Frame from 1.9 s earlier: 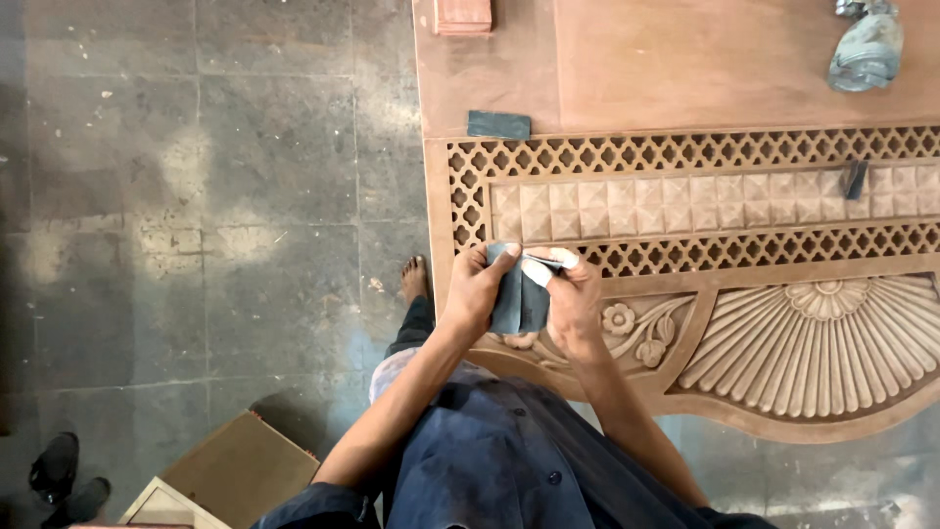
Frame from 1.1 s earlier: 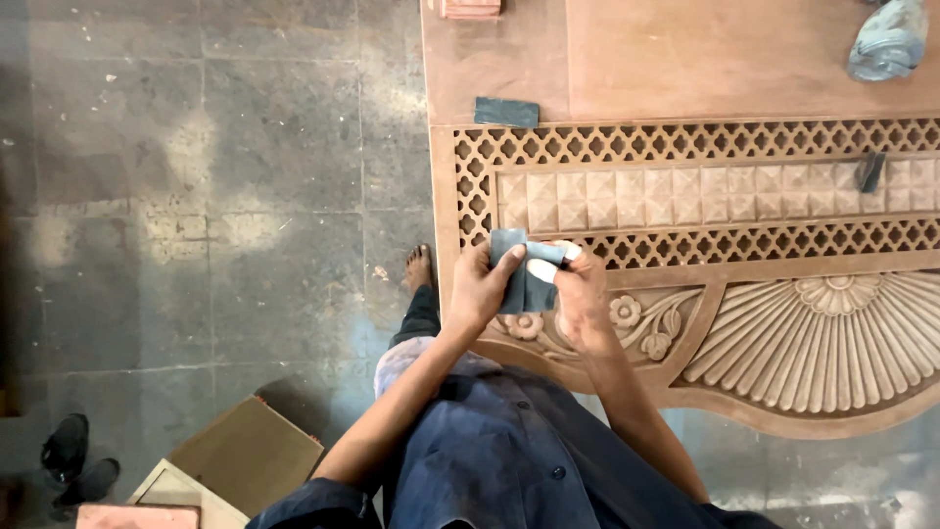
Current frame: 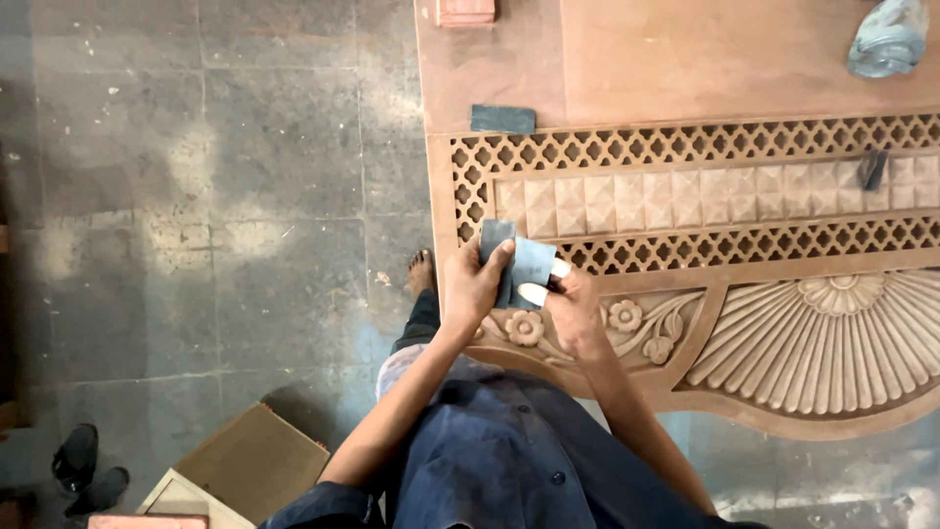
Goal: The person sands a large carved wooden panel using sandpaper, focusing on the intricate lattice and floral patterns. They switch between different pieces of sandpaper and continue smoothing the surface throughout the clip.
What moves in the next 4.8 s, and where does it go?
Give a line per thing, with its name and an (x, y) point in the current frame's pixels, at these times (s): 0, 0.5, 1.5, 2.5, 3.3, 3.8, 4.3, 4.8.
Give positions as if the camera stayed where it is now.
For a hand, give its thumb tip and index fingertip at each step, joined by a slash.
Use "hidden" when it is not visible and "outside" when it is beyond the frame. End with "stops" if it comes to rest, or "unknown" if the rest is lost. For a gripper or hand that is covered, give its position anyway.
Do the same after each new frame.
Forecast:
blue-grey sandpaper piece: (533, 267) (533, 261) (575, 228) (541, 263) (539, 265) (543, 265) (534, 263) (537, 274)
blue-grey sandpaper strip: (498, 260) (501, 246) (551, 83) stops
left hand: (510, 244)/(507, 251) (511, 234)/(504, 243) (568, 223)/(561, 214) (528, 260)/(534, 236) (523, 265)/(531, 236) (532, 266)/(536, 258) (526, 261)/(519, 270) (527, 266)/(522, 272)
right hand: (526, 292)/(523, 266) (528, 285)/(525, 255) (574, 245)/(578, 216) (562, 263)/(561, 227) (557, 263)/(559, 225) (558, 262)/(564, 225) (551, 266)/(553, 231) (548, 263)/(554, 227)

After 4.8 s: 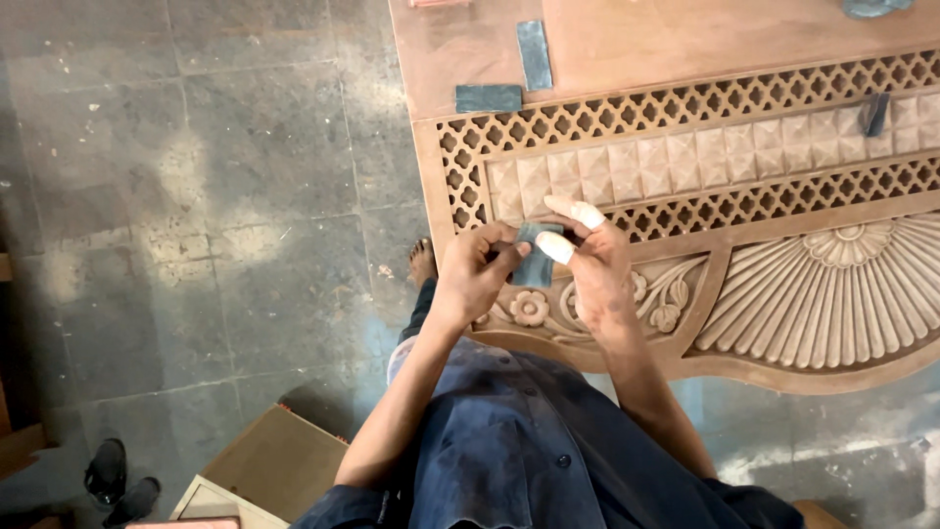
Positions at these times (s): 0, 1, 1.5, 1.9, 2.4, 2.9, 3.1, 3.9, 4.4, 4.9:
blue-grey sandpaper piece: (536, 254) (532, 246) (538, 249) (533, 245) (506, 308) (491, 315) (493, 311) (496, 284) (502, 253) (494, 253)
left hand: (525, 247)/(521, 254) (520, 244)/(520, 242) (525, 246)/(533, 243) (521, 245)/(522, 241) (500, 303)/(501, 296) (483, 318)/(486, 311) (487, 319)/(491, 306) (494, 279)/(501, 279) (462, 254)/(472, 252) (462, 256)/(466, 249)
right hand: (547, 242)/(549, 205) (548, 249)/(547, 214) (562, 248)/(553, 229) (544, 254)/(545, 227) (515, 310)/(507, 289) (500, 328)/(488, 312) (507, 322)/(498, 310) (501, 288)/(496, 275) (517, 282)/(505, 257) (510, 263)/(495, 242)

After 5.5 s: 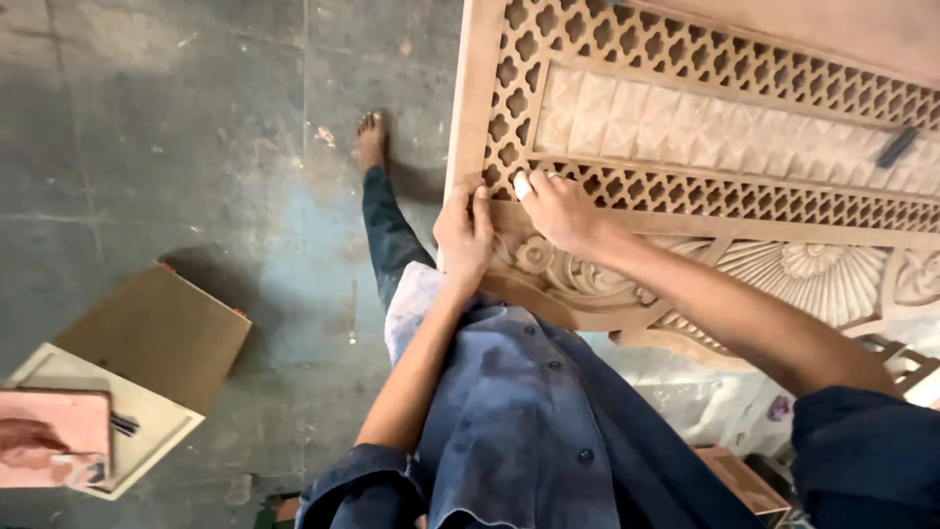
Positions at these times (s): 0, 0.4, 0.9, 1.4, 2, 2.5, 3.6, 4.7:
left hand: (480, 192)/(478, 180) (493, 203)/(491, 191) (494, 201)/(492, 191) (494, 201)/(493, 192) (496, 201)/(493, 188) (496, 203)/(495, 190) (474, 166)/(473, 160) (482, 149)/(480, 148)
right hand: (531, 198)/(526, 183) (535, 198)/(528, 192) (542, 183)/(534, 176) (538, 183)/(528, 180) (530, 195)/(525, 187) (552, 184)/(539, 181) (529, 180)/(525, 173) (516, 187)/(517, 178)

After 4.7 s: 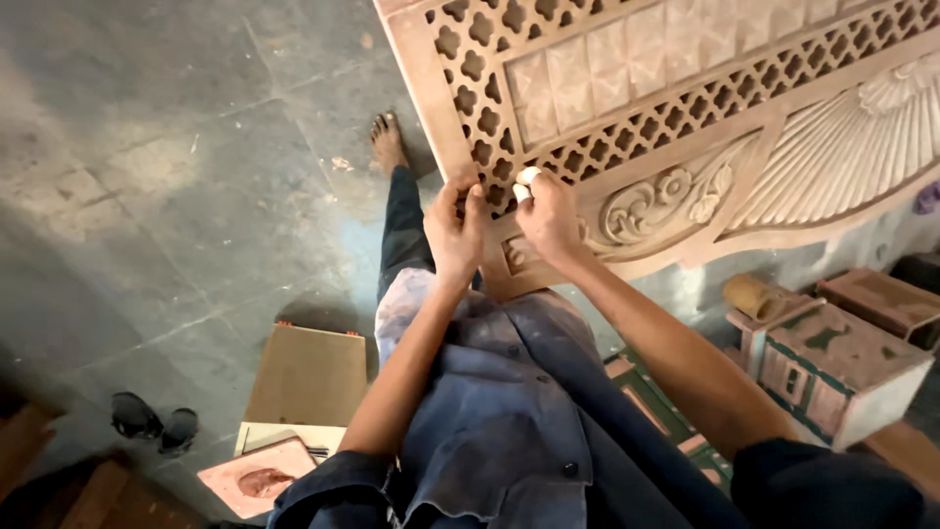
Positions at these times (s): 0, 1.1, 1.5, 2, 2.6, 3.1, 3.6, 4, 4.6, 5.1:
left hand: (479, 189)/(477, 185) (523, 190)/(515, 192) (528, 193)/(519, 182) (525, 192)/(518, 189) (519, 183)/(511, 183) (517, 174)/(511, 174) (503, 208)/(498, 207) (517, 188)/(512, 177) (547, 193)/(542, 174) (560, 185)/(558, 170)
right hand: (527, 188)/(525, 180) (541, 202)/(540, 188) (590, 173)/(587, 157) (620, 138)/(616, 126) (617, 143)/(617, 130) (617, 143)/(618, 130) (615, 141)/(616, 127) (615, 144)/(616, 128) stops

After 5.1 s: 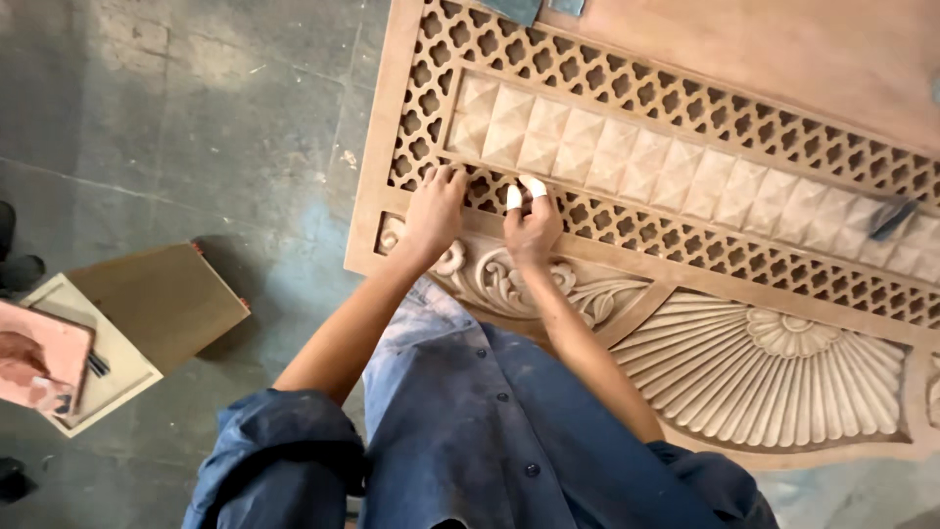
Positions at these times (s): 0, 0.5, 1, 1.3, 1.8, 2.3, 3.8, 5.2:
blue-grey sandpaper piece: hidden hidden hidden (451, 164) (483, 209) (474, 212) (477, 192) (493, 195)
left hand: (457, 193)/(462, 178) (466, 177)/(462, 166) (457, 180)/(457, 163) (452, 169)/(439, 154) (476, 220)/(481, 213) (462, 203)/(476, 218) (409, 176)/(398, 161) (410, 172)/(400, 158)
right hand: (515, 187)/(524, 178) (516, 187)/(526, 177) (513, 186)/(524, 176) (514, 186)/(523, 177) (483, 227)/(478, 215) (477, 227)/(473, 201) (487, 198)/(477, 193) (502, 203)/(490, 201)

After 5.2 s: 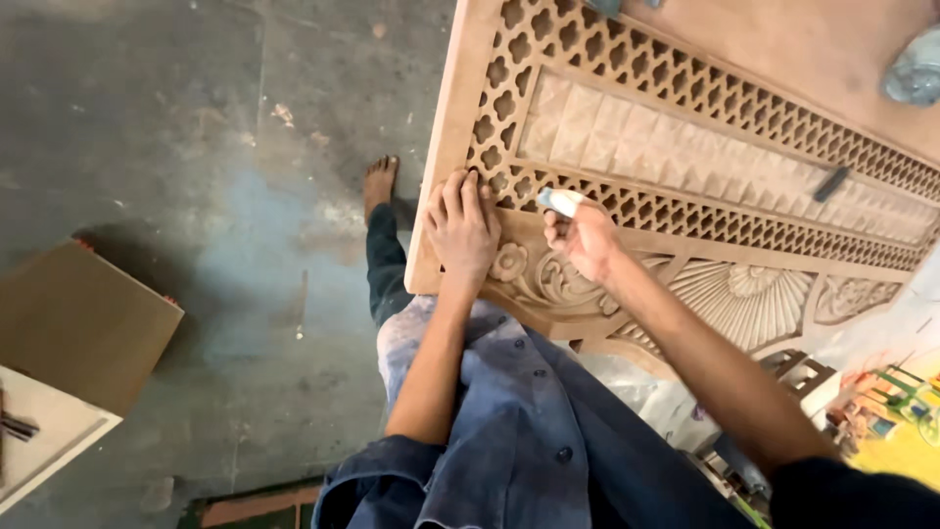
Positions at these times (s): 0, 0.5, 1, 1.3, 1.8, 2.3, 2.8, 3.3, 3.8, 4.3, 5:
blue-grey sandpaper piece: (546, 197) (532, 204) (539, 231) (544, 236) (564, 229) (570, 239) (581, 239) (582, 251) (559, 248) (518, 187) (509, 197)
left hand: (482, 190)/(469, 175) (482, 195)/(469, 177) (534, 235)/(526, 235) (535, 237)/(524, 237) (554, 240)/(549, 234) (566, 246)/(564, 240) (576, 261)/(582, 223) (569, 247)/(577, 231) (552, 243)/(559, 234) (482, 166)/(443, 125) (492, 167)/(444, 126)
right hand: (557, 205)/(543, 203) (546, 219)/(534, 201) (549, 238)/(542, 226) (549, 244)/(546, 231) (573, 244)/(577, 218) (585, 245)/(585, 237) (596, 260)/(593, 252) (580, 266)/(589, 245) (555, 257)/(559, 244) (522, 191)/(517, 187) (522, 213)/(519, 204)

